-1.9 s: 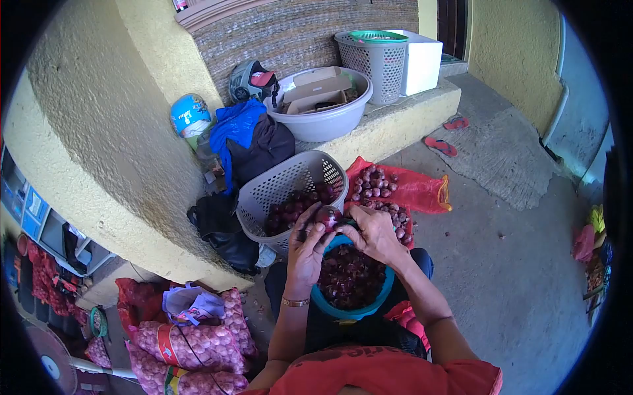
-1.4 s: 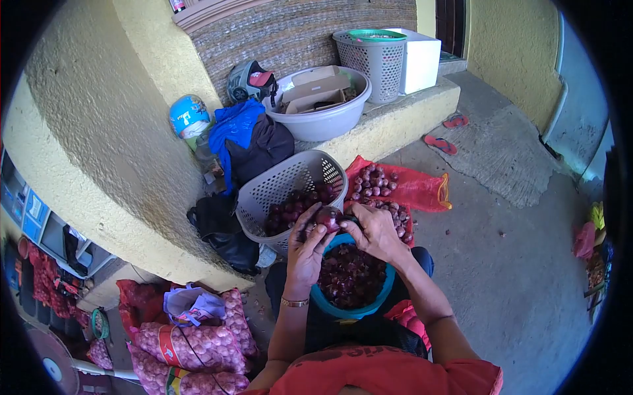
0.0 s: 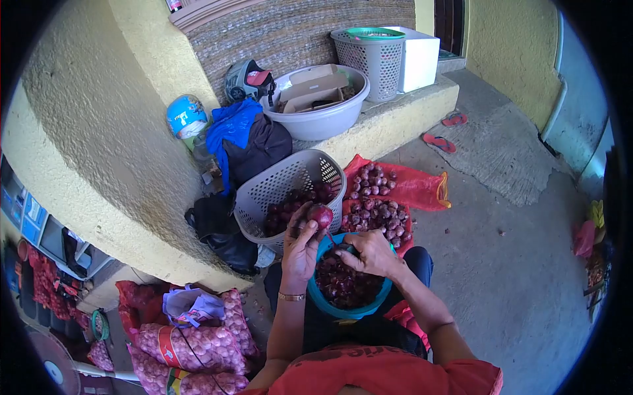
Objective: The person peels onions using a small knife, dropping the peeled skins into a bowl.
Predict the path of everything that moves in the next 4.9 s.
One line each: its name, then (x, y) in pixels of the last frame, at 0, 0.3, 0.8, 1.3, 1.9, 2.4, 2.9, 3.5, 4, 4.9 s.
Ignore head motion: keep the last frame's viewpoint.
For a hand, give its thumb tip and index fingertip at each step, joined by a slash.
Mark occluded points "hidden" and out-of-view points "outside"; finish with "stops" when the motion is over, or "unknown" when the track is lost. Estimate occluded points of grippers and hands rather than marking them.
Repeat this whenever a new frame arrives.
green utility knife: (343, 247) (345, 253) (370, 261) (341, 232) (337, 218) (350, 213) (374, 262) (361, 253) (334, 217) (338, 224)
left hand: (313, 222)/(307, 203) (298, 221)/(297, 205) (301, 226)/(296, 211) (312, 225)/(304, 214) (312, 226)/(307, 211) (300, 224)/(303, 210) (304, 227)/(304, 207) (301, 222)/(302, 204) (306, 227)/(300, 207) (309, 225)/(302, 206)
right hand: (339, 254)/(351, 248) (339, 261)/(345, 255) (343, 268)/(347, 257) (327, 237)/(344, 219) (329, 224)/(340, 222) (341, 213)/(348, 214) (346, 266)/(353, 258) (342, 237)/(349, 234) (322, 229)/(335, 214) (324, 230)/(335, 223)

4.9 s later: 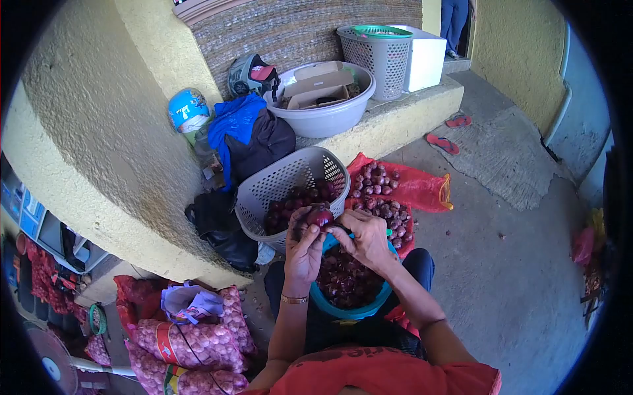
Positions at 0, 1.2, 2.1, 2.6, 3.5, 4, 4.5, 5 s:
dark red onion: (319, 219) (322, 221) (311, 209) hidden hidden hidden hidden hidden
green utility knife: (344, 226) (372, 258) (358, 262) (347, 230) (358, 212) (359, 208) (360, 198) (382, 183)
left hand: (315, 227)/(307, 206) (326, 229)/(312, 209) (301, 197)/(307, 196) (356, 247)/(348, 228) (366, 230)/(359, 226) (366, 226)/(361, 214) (368, 216)/(362, 207) (390, 200)/(384, 196)
right hand: (330, 232)/(342, 226) (343, 259)/(351, 249) (342, 245)/(346, 239) (351, 214)/(352, 204) (330, 200)/(233, 180) (319, 261)/(275, 224) (332, 216)/(317, 197) (371, 179)/(373, 173)

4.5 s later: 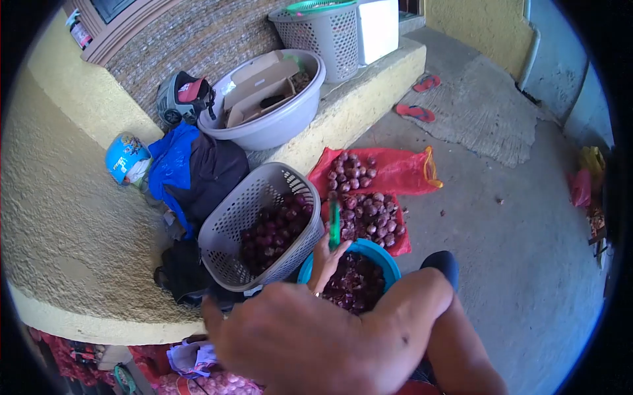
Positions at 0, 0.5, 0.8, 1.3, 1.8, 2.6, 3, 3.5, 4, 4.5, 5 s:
pinkish red onion: hidden hidden hidden hidden hidden hidden (348, 205) (343, 268) (324, 293) (312, 305) (302, 320)
green utility knife: (334, 223) (358, 201) (364, 197) (364, 204) (372, 205) (347, 198) (350, 195) (368, 269) (344, 283) (370, 252) (355, 277)
left hand: (349, 243)/(339, 232) (372, 222)/(363, 218) (375, 215)/(368, 211) (369, 224)/(367, 217) (368, 227)/(359, 216) (352, 234)/(347, 227) (353, 231)/(347, 225) (352, 279)/(332, 248) (342, 308)/(304, 272) (330, 320)/(295, 287) (316, 336)/(288, 300)
right hand: (285, 348)/(256, 329) (335, 261)/(334, 262) (311, 280)/(309, 271) (363, 212)/(376, 212) (369, 209)/(374, 209) (347, 207)/(355, 193) (345, 215)/(353, 189) (354, 286)/(354, 249) (333, 307)/(333, 281) (352, 268)/(353, 270) (352, 291)/(357, 286)

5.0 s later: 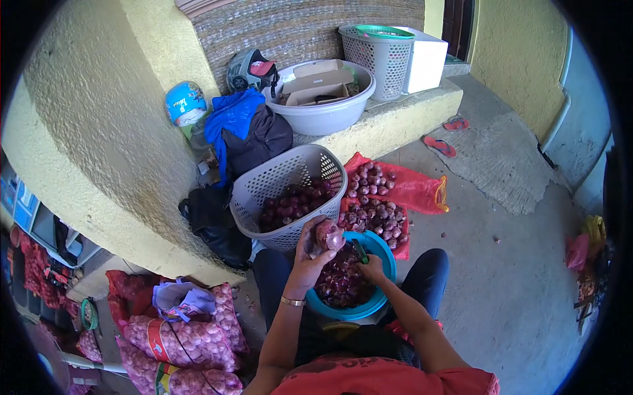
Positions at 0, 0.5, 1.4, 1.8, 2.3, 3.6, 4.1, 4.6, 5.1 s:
pinkish red onion: (329, 236) (330, 235) (314, 228) (317, 229) (321, 230) (315, 231) stops
green utility knife: (361, 253) (360, 255) (352, 247) (353, 250) (352, 241) (350, 232) (355, 233) (333, 244) (329, 244)
left hand: (337, 252)/(323, 217) (329, 239)/(324, 219) (302, 226)/(313, 215) (299, 225)/(317, 217) (301, 224)/(319, 216) (299, 228)/(317, 225) (293, 226)/(316, 221) (291, 230)/(314, 217) (292, 234)/(315, 219)
right hand: (356, 264)/(360, 262) (356, 267)/(362, 264) (355, 251)/(355, 253) (353, 252)/(352, 256) (353, 243)/(353, 245) (352, 234)/(348, 242) (357, 233)/(349, 241) (334, 253)/(335, 229) (329, 251)/(334, 219)

